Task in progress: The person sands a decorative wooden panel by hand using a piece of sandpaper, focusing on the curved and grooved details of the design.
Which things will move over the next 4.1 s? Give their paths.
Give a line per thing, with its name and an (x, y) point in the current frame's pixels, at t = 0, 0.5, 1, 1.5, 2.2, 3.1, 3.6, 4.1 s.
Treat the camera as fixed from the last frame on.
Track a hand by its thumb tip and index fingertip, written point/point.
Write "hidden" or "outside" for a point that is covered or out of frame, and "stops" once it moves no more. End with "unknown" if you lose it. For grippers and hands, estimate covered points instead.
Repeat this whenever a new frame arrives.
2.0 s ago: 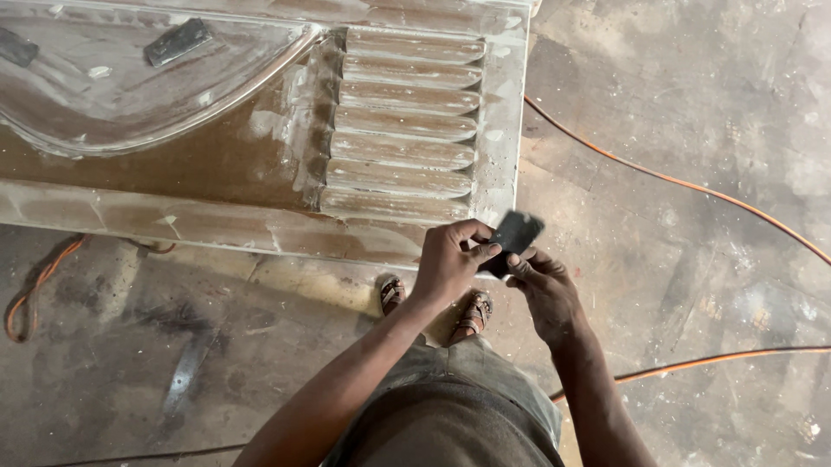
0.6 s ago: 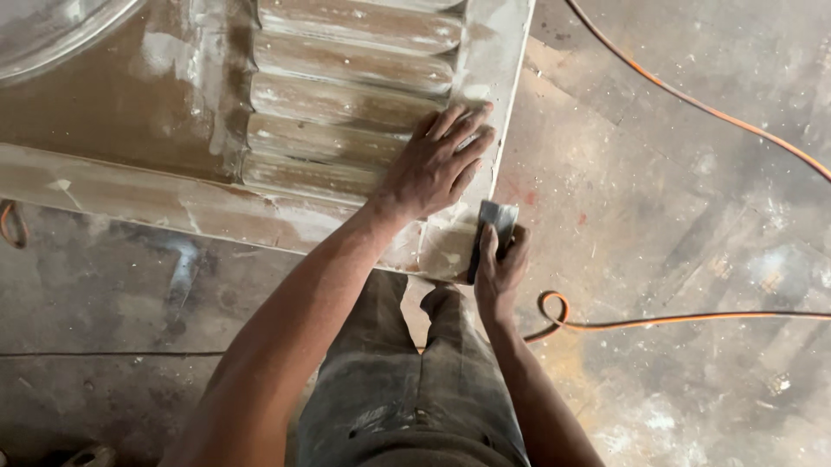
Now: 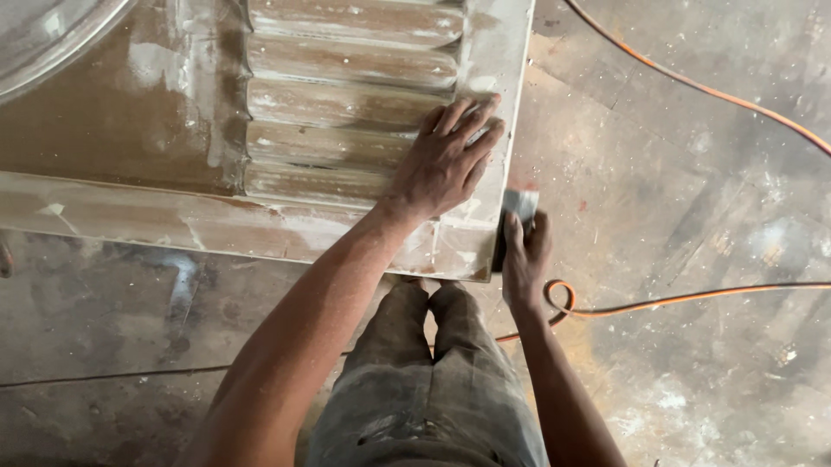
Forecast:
folded black sandpaper: (515, 221) (524, 190) (533, 139) (542, 56) outside outside outside outside
left hand: (487, 155)/(496, 124) (490, 159)/(500, 124) (490, 155)/(502, 120) (484, 158)/(498, 119) (515, 50)/(510, 15) outside stops
right hand: (513, 213)/(515, 210) (515, 184)/(521, 182) (522, 136)/(525, 130) (530, 52)/(539, 55) outside outside outside outside

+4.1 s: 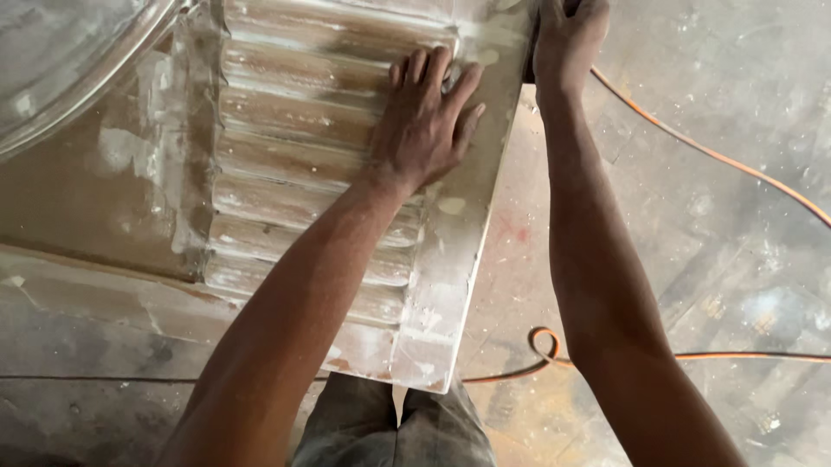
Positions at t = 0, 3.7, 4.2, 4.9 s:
folded black sandpaper: (548, 26) (549, 386) (476, 360) (456, 373)
left hand: (480, 103)/(475, 64) (451, 203)/(452, 171) (450, 221)/(459, 190) (447, 219)/(458, 188)
right hand: outside/(565, 14) (501, 418)/(545, 377) (471, 384)/(514, 348) (451, 398)/(469, 361)

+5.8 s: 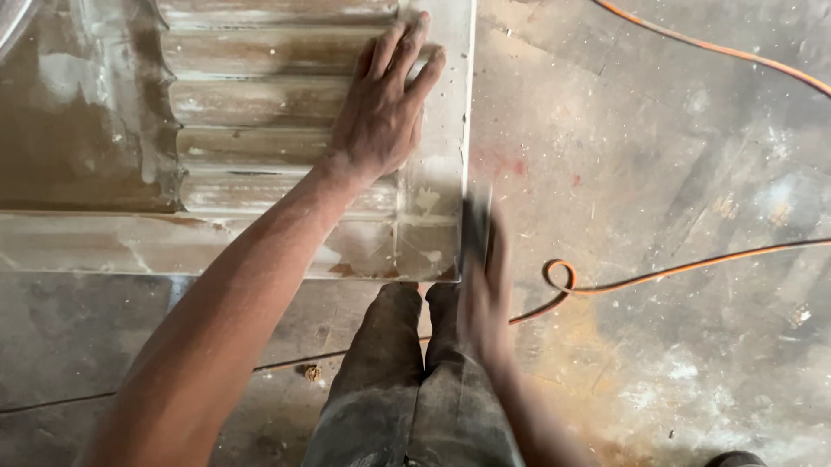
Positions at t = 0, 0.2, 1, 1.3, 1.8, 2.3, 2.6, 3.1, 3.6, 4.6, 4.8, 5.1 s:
folded black sandpaper: (475, 233) (481, 195) (472, 244) (490, 98) (494, 289) (472, 267) (474, 207) (481, 160) (484, 60) outside outside outside
left hand: (415, 84)/(440, 48) (419, 86)/(442, 44) (413, 87)/(440, 55) (413, 91)/(439, 64) (412, 92)/(439, 64) (415, 89)/(438, 66) (426, 46)/(452, 15) outside outside (435, 6)/outside (436, 4)/outside (443, 1)/outside
right hand: (472, 257)/(489, 211) (475, 215)/(500, 169) (468, 271)/(485, 223) (488, 140)/(512, 81) (492, 322)/(501, 282) (477, 308)/(465, 264) (473, 216)/(480, 171) (482, 176)/(490, 125) (501, 69)/(492, 18) outside outside outside

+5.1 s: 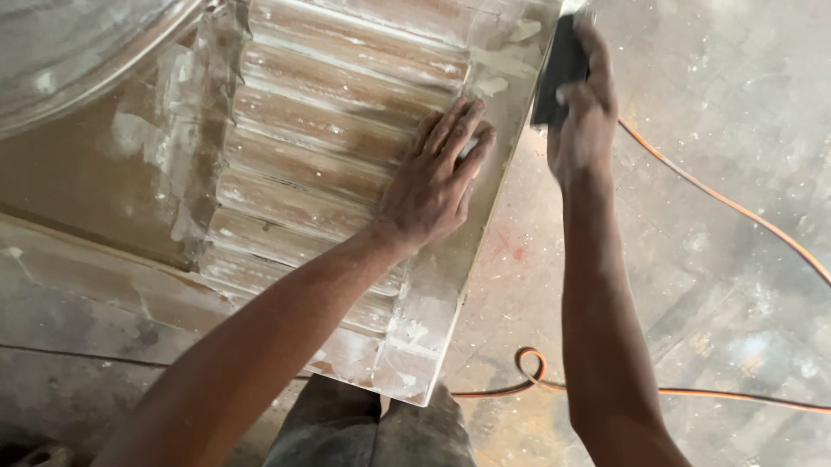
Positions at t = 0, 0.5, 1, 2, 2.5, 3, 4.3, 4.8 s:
folded black sandpaper: (561, 71) (555, 75) (550, 83) (527, 154) (537, 122) (543, 99) (534, 142) (535, 107)
left hand: (474, 169)/(490, 128) (468, 174)/(485, 133) (472, 167)/(492, 130) (454, 171)/(485, 134) (462, 176)/(486, 135) (465, 177)/(482, 136) (465, 169)/(486, 137) (458, 169)/(483, 137)
right hand: (564, 98)/(578, 26) (562, 94)/(576, 17) (549, 116)/(571, 41) (527, 166)/(538, 115) (542, 136)/(546, 87) (541, 113)/(559, 53) (533, 163)/(529, 140) (537, 115)/(543, 82)

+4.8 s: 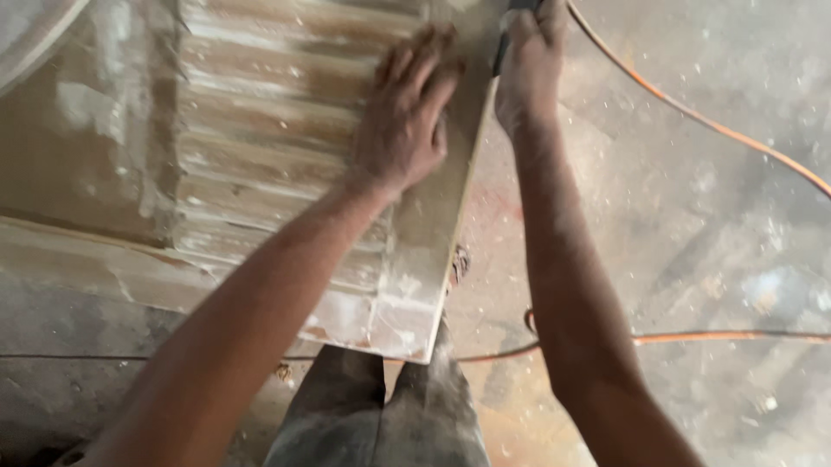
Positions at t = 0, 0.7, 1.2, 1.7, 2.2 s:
folded black sandpaper: (510, 29) (443, 338) (437, 347) (417, 348) (468, 140)
left hand: (433, 111)/(456, 70) (444, 102)/(440, 94) unknown
right hand: (512, 37)/outside (441, 329)/(446, 288) (434, 357)/(439, 320) (436, 350)/(406, 336) (500, 152)/(444, 153)

